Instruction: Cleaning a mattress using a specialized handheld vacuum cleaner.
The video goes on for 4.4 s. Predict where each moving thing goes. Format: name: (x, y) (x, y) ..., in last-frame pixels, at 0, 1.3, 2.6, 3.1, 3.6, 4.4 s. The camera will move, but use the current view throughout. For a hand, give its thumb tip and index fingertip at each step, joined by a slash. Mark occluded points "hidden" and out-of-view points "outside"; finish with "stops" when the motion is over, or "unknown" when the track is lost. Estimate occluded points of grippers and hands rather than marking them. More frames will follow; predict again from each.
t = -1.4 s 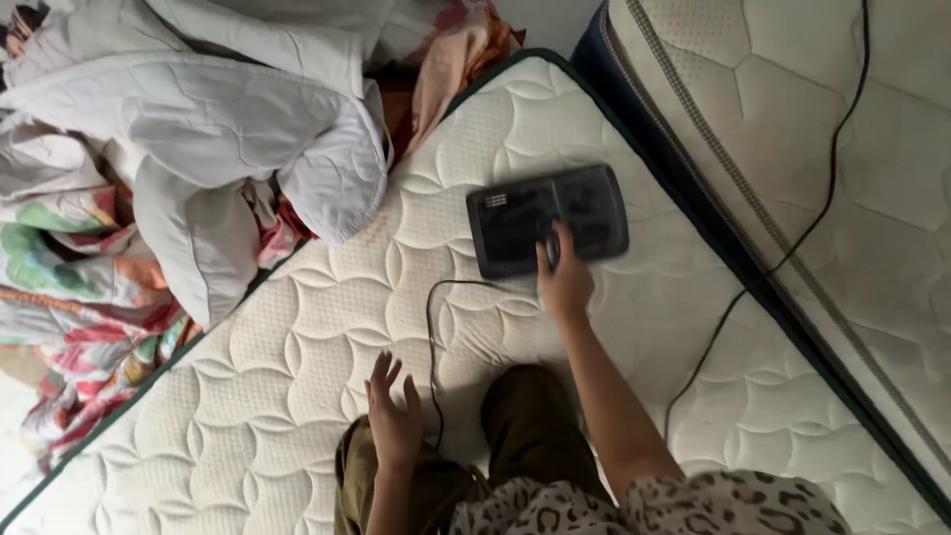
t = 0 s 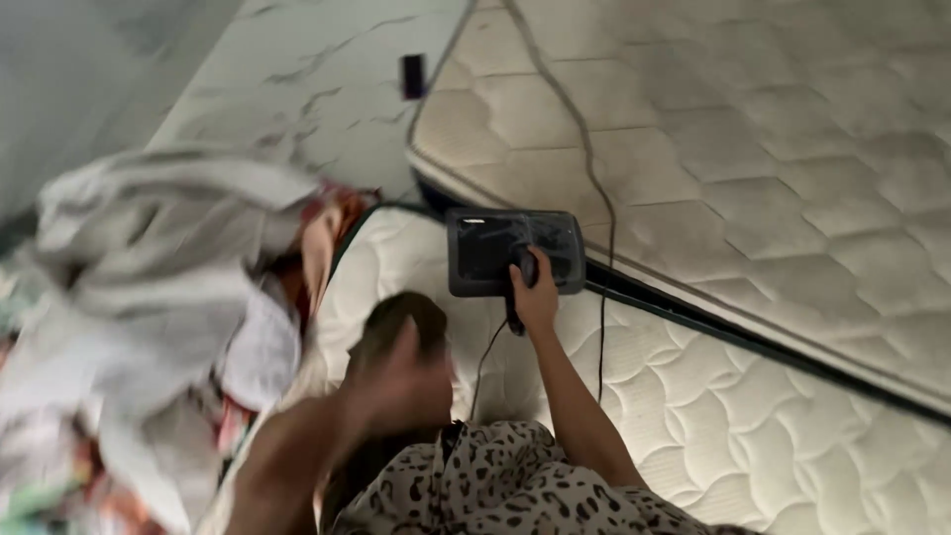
gray handheld mattress vacuum: (514, 253) (494, 175) (492, 137) (489, 17) (515, 132) (506, 147)
left hand: (407, 286)/(404, 265) (414, 170)/(417, 147) (405, 169)/(402, 136) (406, 178)/(406, 154) (412, 141)/(394, 127) (434, 132)/(399, 133)
right hand: (511, 262)/(531, 243) (471, 153)/(493, 144) (476, 115)/(495, 102) outside (501, 117)/(515, 100) (483, 43)/(470, 26)

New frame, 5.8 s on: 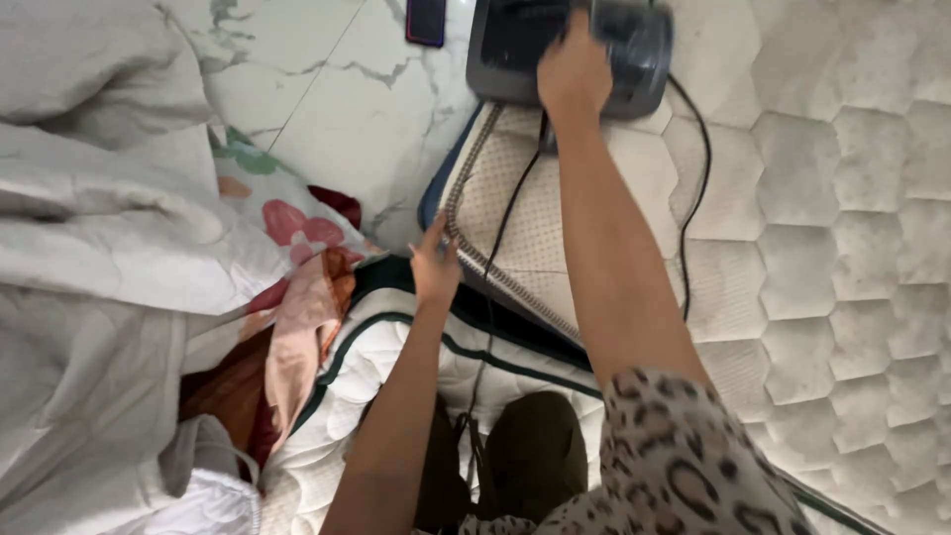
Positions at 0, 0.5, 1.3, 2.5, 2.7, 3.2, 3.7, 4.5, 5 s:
gray handheld mattress vacuum: (569, 55) (570, 144) (493, 145) (531, 140) (528, 276) (615, 111) (618, 195) (635, 364) (674, 348)
left hand: (455, 245)/(444, 218) (461, 251)/(449, 222) (362, 311)/(357, 295) (369, 365)/(365, 344) (408, 339)/(402, 314) (413, 361)/(410, 336) (516, 342)/(515, 315) (593, 406)/(604, 369) (609, 373)/(625, 332)
right hand: (558, 42)/(572, 23) (569, 147)/(580, 132) (490, 147)/(498, 125) (524, 149)/(537, 120) (524, 306)/(531, 282) (612, 108)/(637, 90) (598, 232)/(632, 211) (579, 397)/(593, 376) (605, 365)/(615, 344)

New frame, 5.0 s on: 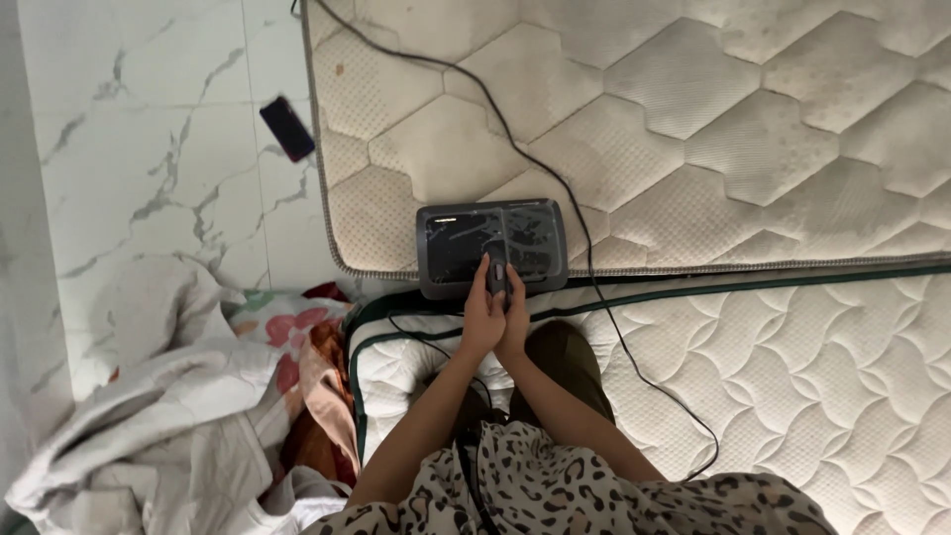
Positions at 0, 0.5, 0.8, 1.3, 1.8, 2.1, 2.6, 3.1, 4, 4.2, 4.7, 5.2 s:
gray handheld mattress vacuum: (492, 248) (513, 183) (515, 169) (496, 179) (447, 161) (422, 137) (405, 167) (448, 172) (461, 115) (466, 104) (469, 73) (466, 41)
black power cord: (590, 260) (590, 260) (590, 260) (586, 219) (577, 65) (410, 51) (93, 145) (218, 192) stops
left hand: (501, 293)/(488, 255) (502, 232)/(487, 192) (502, 212)/(480, 176) (513, 214)/(488, 182) (497, 205)/(480, 171) (486, 191)/(473, 155) (242, 267)/(255, 249) (395, 244)/(398, 200) (443, 180)/(439, 144) (447, 172)/(443, 133) (457, 150)/(448, 111) (433, 167)/(420, 131)
right hand: (501, 288)/(507, 266) (502, 229)/(509, 207) (500, 230)/(511, 195) (582, 217)/(590, 213) (565, 65)/(566, 68) (375, 62)/(384, 61) (171, 179)/(187, 132) (447, 241)/(475, 208) (445, 169)/(472, 132) (449, 156)/(475, 119) (458, 131)/(479, 86) (465, 99)/(482, 49)

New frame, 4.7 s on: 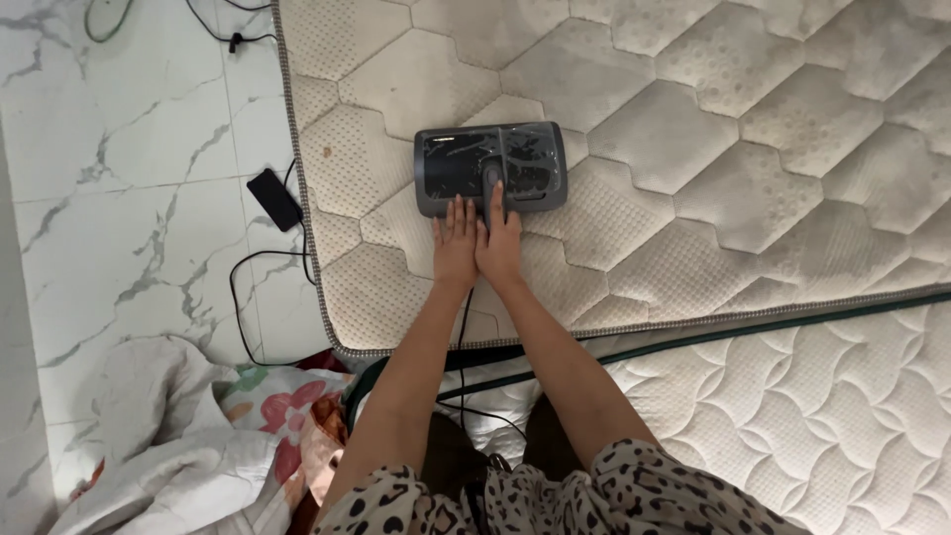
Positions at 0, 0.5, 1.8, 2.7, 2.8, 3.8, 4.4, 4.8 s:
gray handheld mattress vacuum: (490, 168) (487, 140) (454, 44) (559, 300) (570, 321) (596, 267) (605, 231) (612, 185)
left hand: (479, 235)/(467, 199) (452, 249)/(438, 216) (438, 264)/(428, 234) (494, 349)/(489, 329) (504, 355)/(502, 338) (617, 314)/(587, 281) (621, 258)/(602, 227) (625, 220)/(613, 196)
right hand: (482, 221)/(502, 181) (486, 190)/(503, 145) (443, 89)/(463, 38) (540, 341)/(570, 321) (547, 360)/(580, 343) (572, 309)/(589, 287) (576, 270)/(611, 238) (586, 240)/(612, 208)

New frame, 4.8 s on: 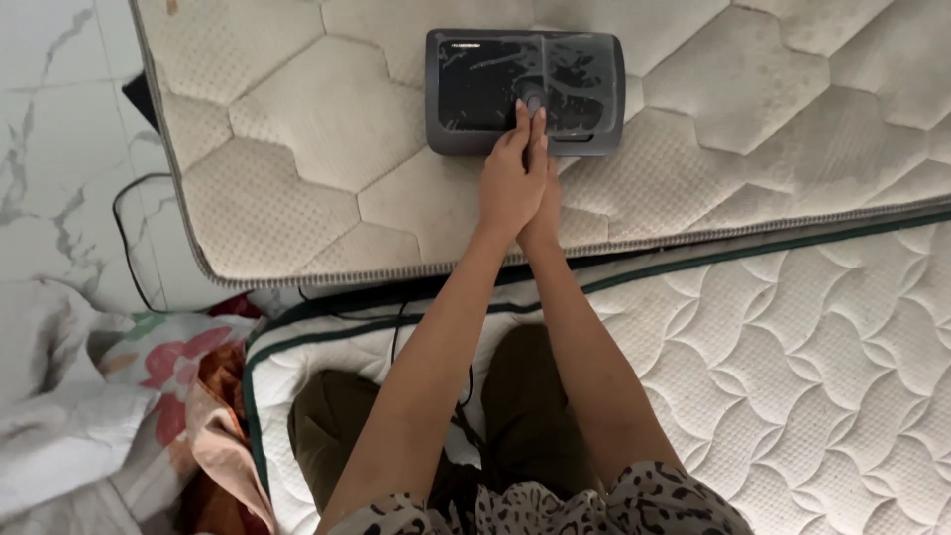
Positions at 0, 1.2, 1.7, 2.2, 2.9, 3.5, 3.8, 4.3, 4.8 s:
gray handheld mattress vacuum: (525, 92) outside outside (556, 26) (589, 276) (605, 259) (617, 190) (622, 129) (618, 41)
left hand: (543, 139)/(530, 109) (480, 16)/outside (484, 190)/(464, 149) (456, 259)/(439, 220) (508, 384)/(502, 350) (605, 337)/(594, 296) (643, 268)/(623, 225) (667, 202)/(641, 162) (637, 113)/(615, 82)
right hand: (503, 169)/(533, 127) (501, 25)/outside outside (544, 103)/(580, 33) (566, 320)/(610, 304) (581, 302)/(623, 279) (610, 233)/(639, 193) (634, 171)/(660, 130) (609, 90)/(645, 49)

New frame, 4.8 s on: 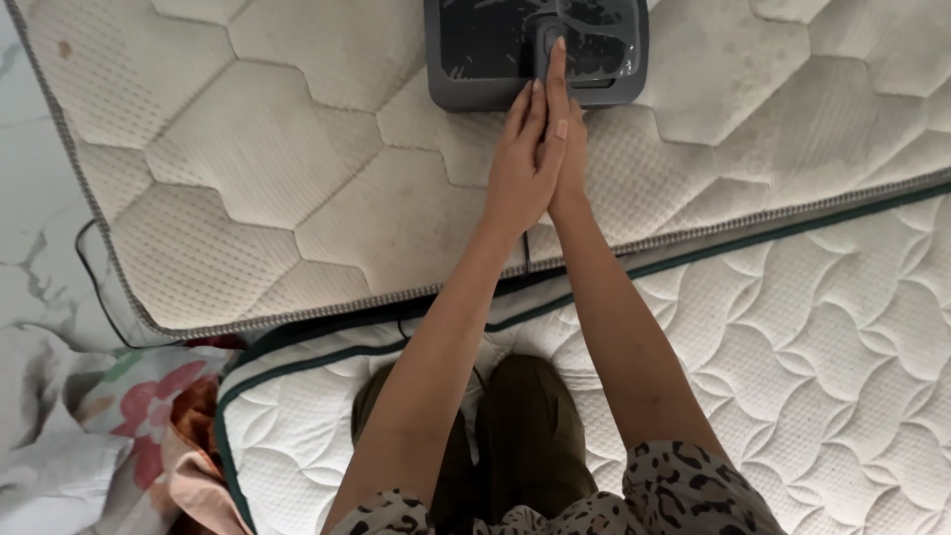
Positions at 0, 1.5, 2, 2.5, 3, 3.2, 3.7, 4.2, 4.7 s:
gray handheld mattress vacuum: (536, 42) hidden outside (586, 230) (580, 215) (591, 180) (648, 83) (650, 41) outside
left hand: (563, 126)/(542, 86) (512, 134)/(485, 82) (496, 156)/(482, 119) (572, 297)/(567, 265) (566, 268)/(566, 234) (576, 226)/(582, 197) (628, 156)/(624, 106) (638, 117)/(635, 76) (655, 38)/(656, 26)
right hand: (537, 95)/(567, 49) outside (580, 81)/(615, 7) (581, 288)/(607, 251) (552, 266)/(607, 245) (566, 221)/(616, 191) (641, 141)/(676, 97) (631, 113)/(672, 66) (642, 38)/outside

